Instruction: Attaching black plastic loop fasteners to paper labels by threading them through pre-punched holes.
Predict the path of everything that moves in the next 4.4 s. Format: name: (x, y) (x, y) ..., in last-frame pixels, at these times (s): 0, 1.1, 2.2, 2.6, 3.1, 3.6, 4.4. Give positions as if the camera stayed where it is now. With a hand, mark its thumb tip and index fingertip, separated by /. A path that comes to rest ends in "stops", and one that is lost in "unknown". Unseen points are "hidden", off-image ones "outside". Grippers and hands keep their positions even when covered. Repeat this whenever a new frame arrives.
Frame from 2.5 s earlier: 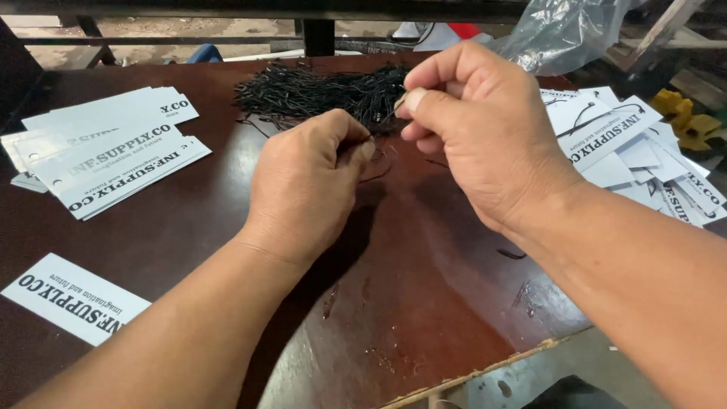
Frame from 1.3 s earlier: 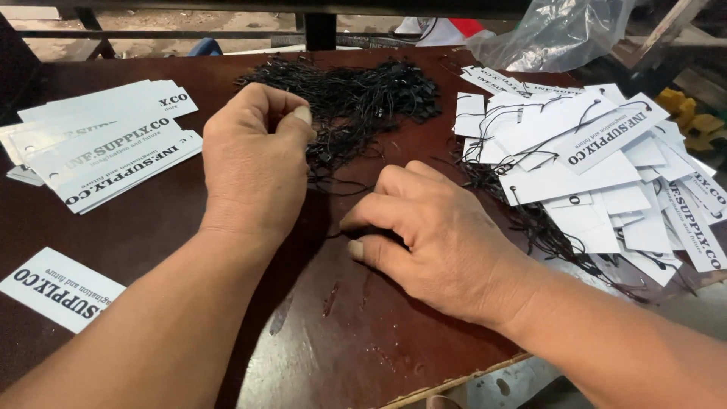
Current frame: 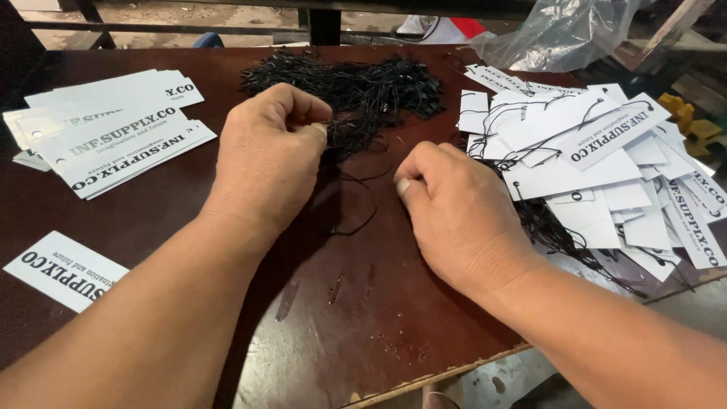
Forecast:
black plastic loop fastener: (366, 210) (331, 233) (417, 84) (385, 129) (394, 150) (404, 161) (379, 176)
left hand: (308, 134)/(333, 124) (297, 126)/(313, 119) (344, 108)/(349, 125) (369, 134)/(378, 128) (363, 134)/(370, 134) (362, 138)/(372, 118) (367, 155)/(382, 135)
right hand: (412, 181)/(406, 194) (328, 203)/(358, 222) (549, 51)/(554, 50) (401, 123)/(390, 116) (425, 133)/(414, 151) (437, 128)/(431, 142) (381, 173)/(384, 179)

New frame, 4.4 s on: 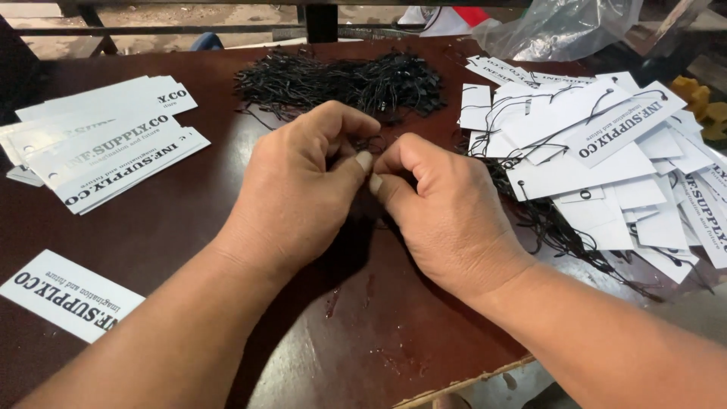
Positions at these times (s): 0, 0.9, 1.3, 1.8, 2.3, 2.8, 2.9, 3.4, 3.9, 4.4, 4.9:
white printed paper label: (107, 148) (139, 146) (124, 144) (89, 96) (363, 177) (392, 195) (383, 195) (388, 209) (405, 226) (406, 232) (412, 214)
black plastic loop fastener: (374, 182) (389, 189) (385, 190) (382, 192) (395, 191) (399, 160) (397, 158) (397, 163) (383, 163) (387, 165) (374, 160)
left hand: (360, 160)/(376, 138) (151, 172)/(109, 170) (128, 130)/(93, 156) (85, 82)/(86, 91) (346, 172)/(372, 138) (389, 177)/(401, 138) (370, 186)/(397, 138) (385, 185)/(407, 158) (374, 162)/(385, 164) (375, 163)/(376, 182) (343, 143)/(344, 159)
right hand: (376, 179)/(379, 184) (408, 157)/(407, 174) (405, 155)/(403, 172) (402, 157)/(401, 175) (408, 150)/(405, 170) (407, 153)/(407, 169) (406, 153)/(408, 170) (401, 156)/(410, 179) (391, 160)/(392, 184) (393, 162)/(388, 187) (412, 161)/(408, 177)

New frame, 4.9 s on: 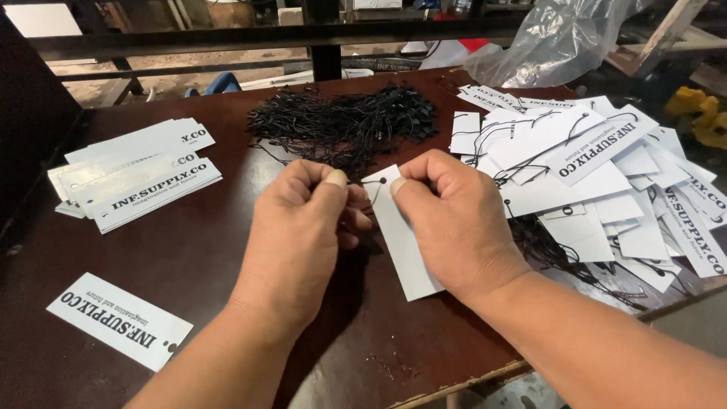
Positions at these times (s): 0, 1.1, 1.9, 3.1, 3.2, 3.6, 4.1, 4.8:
white printed paper label: (402, 235) (433, 166) (458, 153) (462, 139) stops
black plastic loop fastener: (368, 189) (419, 147) (446, 149) (449, 140) (449, 140) (449, 140) hidden hidden
black plastic loop fastener: hidden hidden hidden (322, 188) (316, 185) (326, 187) (355, 150) (361, 191)
left hand: (339, 175)/(340, 189) (353, 205)/(344, 220) (395, 223)/(399, 238) (287, 185)/(297, 172) (286, 186)/(297, 169) (297, 190)/(310, 178) (310, 185)/(316, 170) (379, 208)/(380, 189)
right hand: (402, 188)/(398, 202) (417, 172)/(447, 131) (441, 152)/(478, 119) (342, 178)/(335, 179) (328, 182)/(326, 186) (335, 171)/(341, 173) (387, 101)/(389, 108) (370, 144)/(364, 142)

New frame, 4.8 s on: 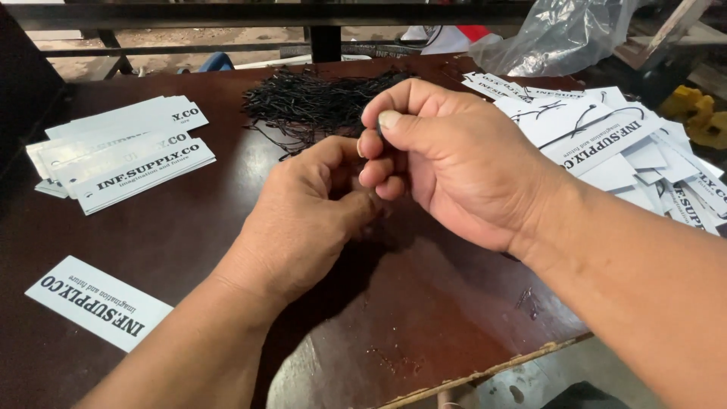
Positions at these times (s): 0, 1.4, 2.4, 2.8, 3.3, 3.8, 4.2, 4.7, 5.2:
white printed paper label: (145, 174) (145, 174) (145, 174) (145, 174) (162, 152) (122, 141) (123, 109) (267, 143) (333, 153)
black plastic loop fastener: (369, 176) (378, 200) (374, 204) (384, 218) stops
left hand: (387, 195)/(389, 174) (327, 161)/(338, 132) (349, 160)/(354, 184) (218, 143)/(217, 139) (160, 168)/(121, 159) (118, 122)/(104, 127) (107, 103)/(105, 106) (253, 146)/(260, 117) (309, 166)/(316, 171)
right hand: (380, 125)/(374, 123) (430, 160)/(410, 149) (396, 171)/(396, 191) (403, 191)/(399, 206) (398, 192)/(396, 209) (399, 192)/(396, 206) (397, 186)/(395, 199) (393, 186)/(392, 201) (398, 182)/(394, 196)

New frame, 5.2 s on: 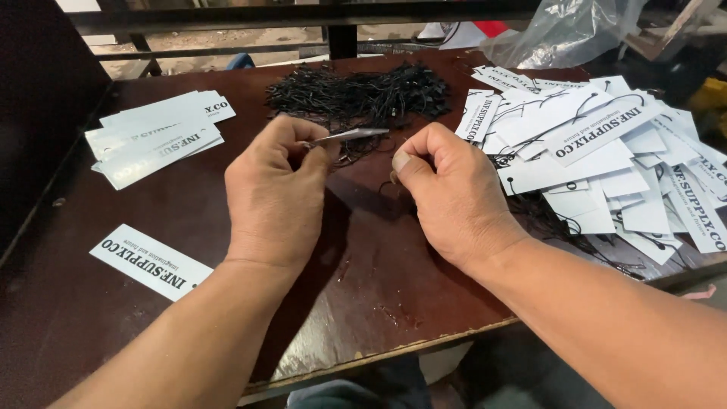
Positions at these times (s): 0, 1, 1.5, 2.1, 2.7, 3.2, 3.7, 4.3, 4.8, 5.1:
white printed paper label: (346, 135) (393, 142) (373, 157) (393, 179) (390, 193) (385, 195) (434, 189) (462, 174) (451, 201) (438, 215)
black plastic loop fastener: (389, 193) (394, 186) (399, 182) (412, 178) (412, 157) (410, 172) (402, 182) (415, 193) (410, 171) (406, 163)
left hand: (325, 149)/(332, 153) (361, 180)/(386, 110) (352, 192)/(361, 124) (392, 203)/(406, 143) (383, 197)/(406, 163) (396, 211)/(416, 159) (401, 170)/(401, 173) (411, 157)/(406, 168) (404, 159)/(399, 176) (395, 155)/(392, 175)
right hand: (406, 164)/(401, 176) (409, 165)/(406, 175) (416, 163)/(412, 175) (416, 160)/(415, 166) (416, 162)/(419, 169) (417, 162)/(416, 173) (409, 183)/(400, 181) (424, 163)/(425, 174) (424, 150)/(423, 183) (415, 175)/(407, 191)

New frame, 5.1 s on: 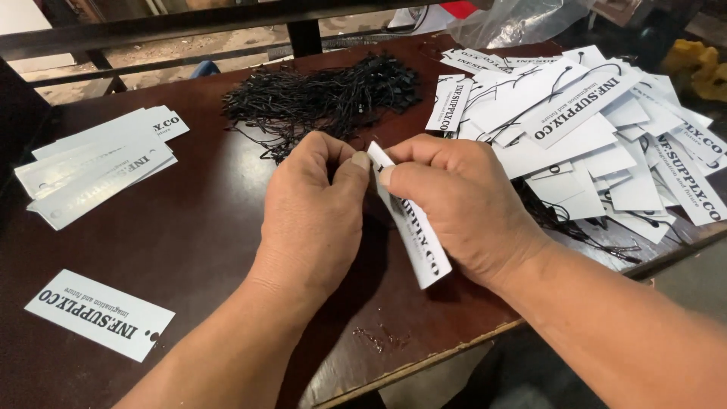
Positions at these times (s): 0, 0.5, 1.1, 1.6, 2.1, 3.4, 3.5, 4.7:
white printed paper label: (411, 222) (411, 180) (437, 166) (445, 167) (446, 165) (590, 101) stops
black plastic loop fastener: (373, 165) (336, 128) (444, 111) (453, 111) (444, 111) (540, 91) stops
black plastic loop fastener: hidden hidden hidden hidden hidden (305, 169) (296, 171) (358, 128)
left hand: (360, 158)/(358, 180) (250, 137)/(267, 122) (194, 114)/(217, 140) (235, 121)/(235, 144) (309, 160)/(304, 149) (240, 161)/(239, 133) (242, 160)/(239, 134) (359, 188)/(339, 176)
right hand: (384, 178)/(376, 197) (414, 142)/(416, 168) (431, 135)/(435, 121) (447, 135)/(442, 128) (441, 134)/(438, 130) (328, 177)/(315, 164) (325, 182)/(305, 163) (382, 134)/(368, 119)

